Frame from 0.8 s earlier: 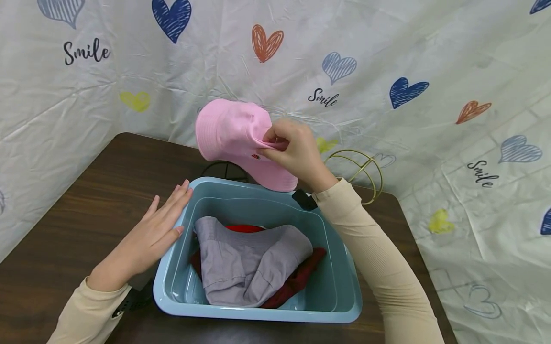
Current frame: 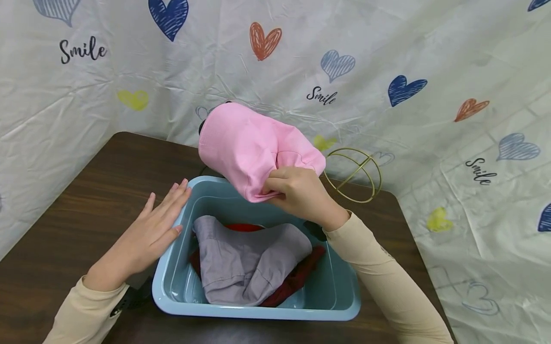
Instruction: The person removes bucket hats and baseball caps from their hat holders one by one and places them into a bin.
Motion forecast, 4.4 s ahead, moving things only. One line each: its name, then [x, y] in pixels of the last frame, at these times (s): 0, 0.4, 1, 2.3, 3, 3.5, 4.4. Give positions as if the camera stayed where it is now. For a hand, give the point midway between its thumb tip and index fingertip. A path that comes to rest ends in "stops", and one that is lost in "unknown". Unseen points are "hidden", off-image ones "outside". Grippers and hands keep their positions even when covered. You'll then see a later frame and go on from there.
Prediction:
pink bucket hat: [254, 150] [259, 166] [263, 208] [257, 229] [263, 234] [259, 240] [258, 255]
right hand: [275, 195] [273, 221] [267, 264] [257, 228] [254, 251] [267, 257] [259, 274]

